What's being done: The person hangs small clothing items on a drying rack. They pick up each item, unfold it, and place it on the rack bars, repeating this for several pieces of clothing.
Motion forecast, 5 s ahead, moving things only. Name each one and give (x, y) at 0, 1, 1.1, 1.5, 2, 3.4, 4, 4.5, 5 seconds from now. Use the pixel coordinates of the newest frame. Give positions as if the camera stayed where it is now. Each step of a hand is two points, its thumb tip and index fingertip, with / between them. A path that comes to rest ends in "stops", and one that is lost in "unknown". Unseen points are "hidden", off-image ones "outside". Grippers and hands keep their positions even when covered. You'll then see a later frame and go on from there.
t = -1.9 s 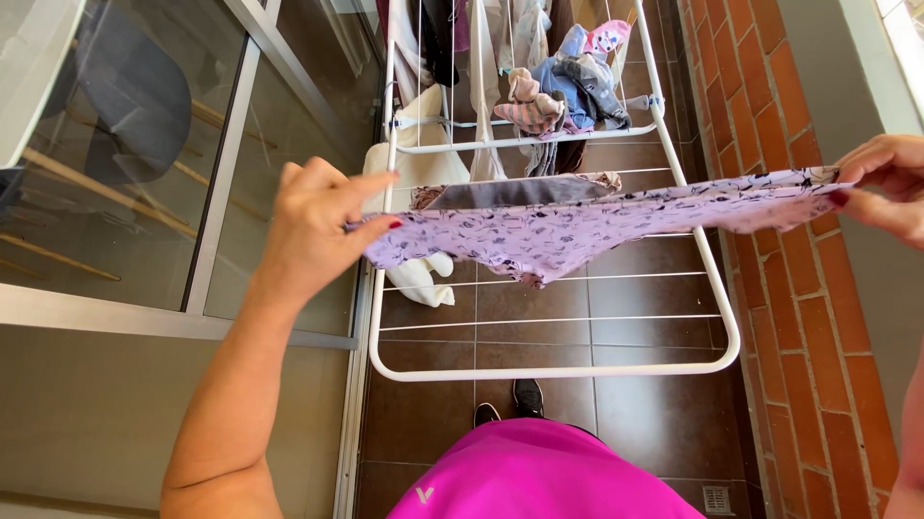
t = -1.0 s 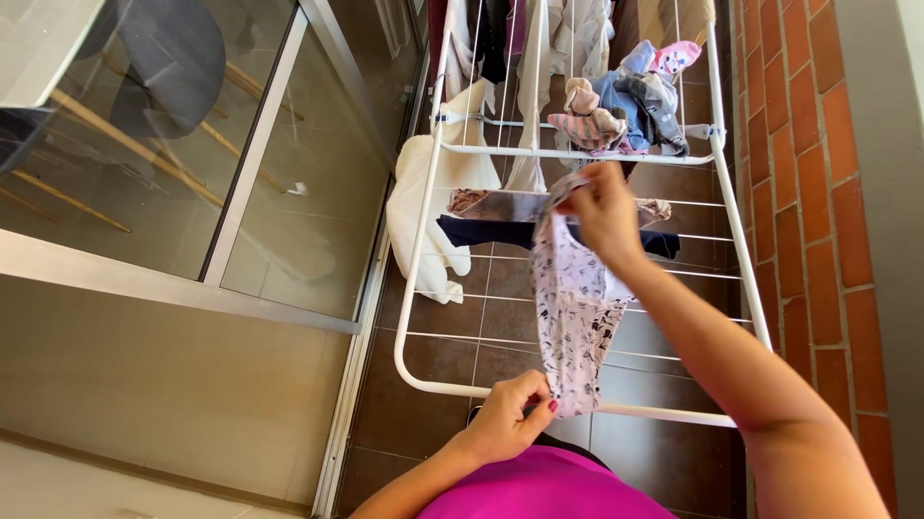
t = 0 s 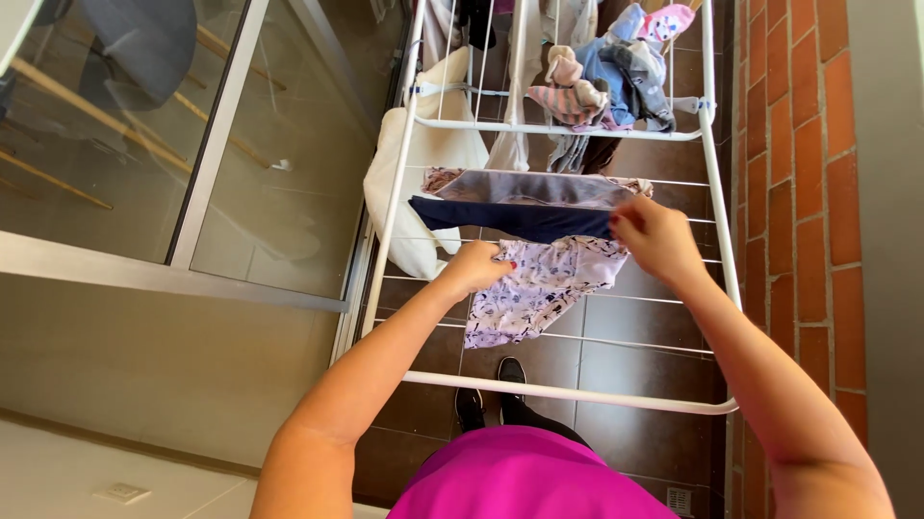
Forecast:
lilac floral underwear: (537, 285) (520, 272) (518, 267) (565, 211) (575, 228) (515, 254) (536, 259) (519, 258) (474, 259)
left hand: (511, 267)/(494, 269) (497, 232)/(496, 232) (490, 226)/(489, 226) (496, 182)/(482, 196) (489, 211)/(487, 225) (462, 248)/(468, 243) (476, 247)/(478, 237) (466, 247)/(465, 248) (418, 247)/(413, 247)
right hand: (613, 227)/(612, 220) (582, 277)/(574, 270) (598, 267)/(590, 263) (692, 185)/(695, 183) (676, 198)/(681, 201) (588, 233)/(588, 232) (616, 250)/(625, 239) (597, 253)/(599, 239) (546, 255)/(547, 253)

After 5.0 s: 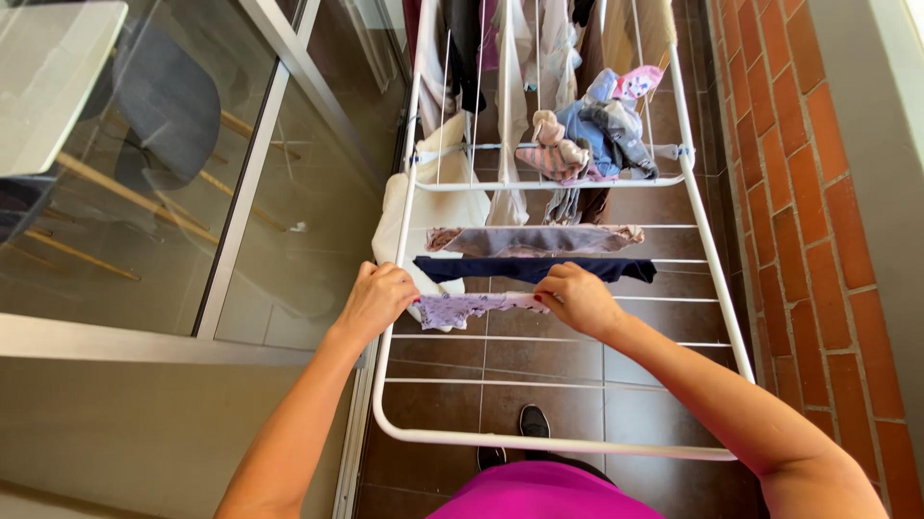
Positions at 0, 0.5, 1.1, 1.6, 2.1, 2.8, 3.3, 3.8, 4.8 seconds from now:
pink scalloped underwear: hidden hidden hidden hidden (599, 172) (670, 158) (597, 266) (529, 291) (460, 341)
left hand: (416, 298)/(411, 299) (412, 297)/(409, 286) (422, 283)/(420, 265) (533, 211)/(535, 166) (549, 188)/(550, 175) (549, 169)/(554, 157) (521, 248)/(516, 255) (337, 366)/(343, 359) (351, 330)/(347, 336)
right hand: (538, 298)/(539, 296) (581, 222)/(579, 217) (595, 164)/(595, 155) (586, 185)/(590, 185) (625, 151)/(626, 152) (711, 37)/(705, 45) (651, 224)/(655, 215) (692, 229)/(720, 236) (534, 254)/(542, 273)

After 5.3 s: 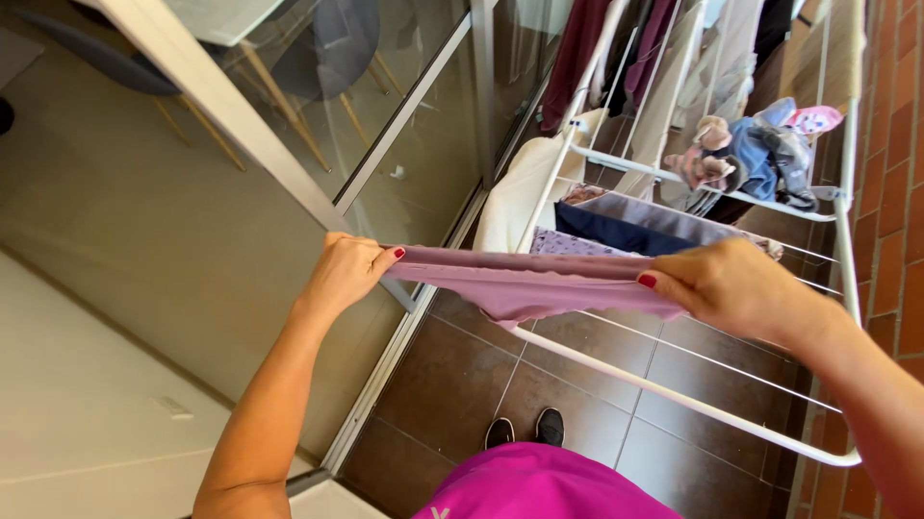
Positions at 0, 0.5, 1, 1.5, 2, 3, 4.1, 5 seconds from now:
pink scalloped underwear: (531, 283) (558, 304) (529, 327) (507, 361) (491, 358) (483, 420) (589, 367) (544, 344)
left hand: (399, 255)/(379, 273) (431, 311)/(417, 286) (500, 329)/(494, 344) (471, 343)/(491, 314) (505, 358)/(501, 297) (455, 394)/(455, 401) (428, 387)/(411, 379) (419, 358)/(409, 363)
right hand: (647, 277)/(675, 289) (579, 318)/(593, 320) (568, 320)/(590, 295) (599, 290)/(598, 273) (494, 357)/(492, 329) (533, 370)/(544, 381) (750, 357)/(745, 355) (674, 325)/(673, 327)

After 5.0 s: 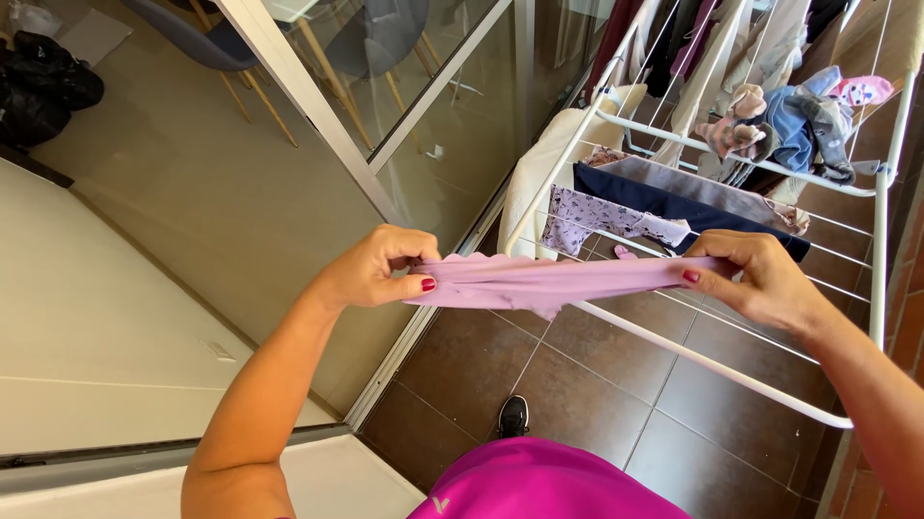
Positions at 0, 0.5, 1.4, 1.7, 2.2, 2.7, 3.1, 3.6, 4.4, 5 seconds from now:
pink scalloped underwear: (552, 281) (577, 296) (607, 335) (560, 310) (548, 314) (523, 320) (421, 367) (472, 329) (488, 364) (511, 375)
left hand: (431, 280)/(421, 284) (477, 297)/(474, 293) (498, 296)/(473, 294) (449, 294)/(439, 286) (416, 314)/(402, 328) (427, 302)/(422, 309) (479, 328)/(471, 327) (393, 284)/(382, 291) (490, 353)/(485, 351) (503, 351)/(504, 349)
right hand: (684, 274)/(684, 278) (696, 274)/(697, 274) (719, 326)/(732, 338) (683, 329)/(695, 326) (691, 316)/(686, 296) (620, 329)/(641, 327) (475, 347)/(466, 329) (569, 368)/(587, 372) (539, 393)/(544, 357) (522, 392)/(524, 383)

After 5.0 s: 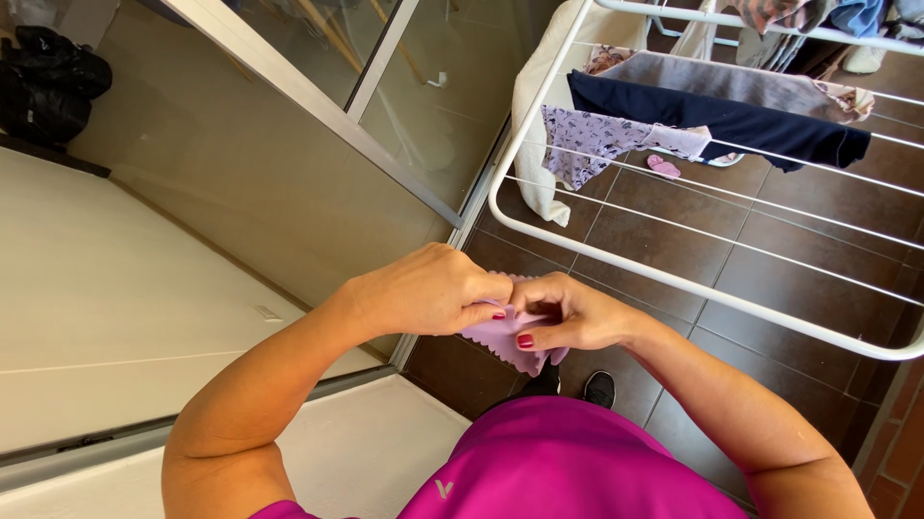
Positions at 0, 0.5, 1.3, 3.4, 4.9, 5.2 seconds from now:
pink scalloped underwear: (505, 332) (542, 275) (612, 174) (871, 241) (760, 247) (760, 243)
left hand: (494, 308)/(495, 305) (410, 249)/(404, 261) (391, 161)/(369, 164) (754, 363)/(706, 349) (673, 226)/(663, 225) (672, 226)/(667, 234)
right hand: (519, 349)/(521, 337) (686, 323)/(692, 327) (919, 157)/outside outside (923, 257)/outside outside

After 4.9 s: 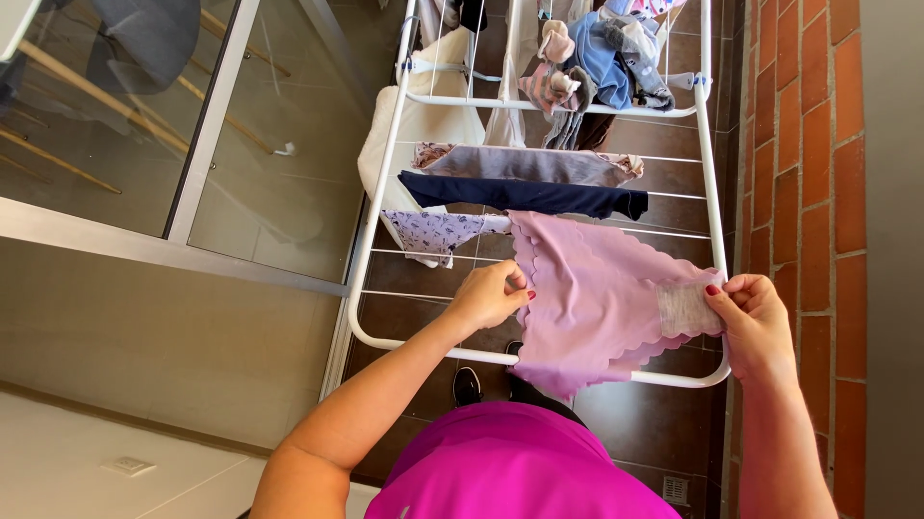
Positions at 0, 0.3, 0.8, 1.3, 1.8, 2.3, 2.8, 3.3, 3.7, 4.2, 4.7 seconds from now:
pink scalloped underwear: (599, 300) (599, 295) (604, 298) (607, 299) (609, 299) (619, 303) (636, 278) (588, 283) (544, 277) (598, 278) (627, 256)
left hand: (528, 294)/(520, 295) (529, 291)/(527, 299) (531, 299)/(523, 284) (526, 300)/(533, 291) (525, 302)/(533, 294) (551, 295)/(543, 296) (540, 234)/(526, 238) (508, 245)/(515, 244) (472, 249)/(480, 246) (545, 264)/(557, 243) (589, 221)/(610, 218)
right hand: (711, 288)/(729, 290) (714, 289)/(733, 291) (720, 291)/(739, 293) (730, 296)/(751, 294) (733, 299)/(756, 296) (741, 295)/(763, 292) (778, 284)/(808, 263) (686, 279)/(703, 257) (642, 271)/(653, 246) (698, 284)/(690, 271) (751, 275)/(739, 270)

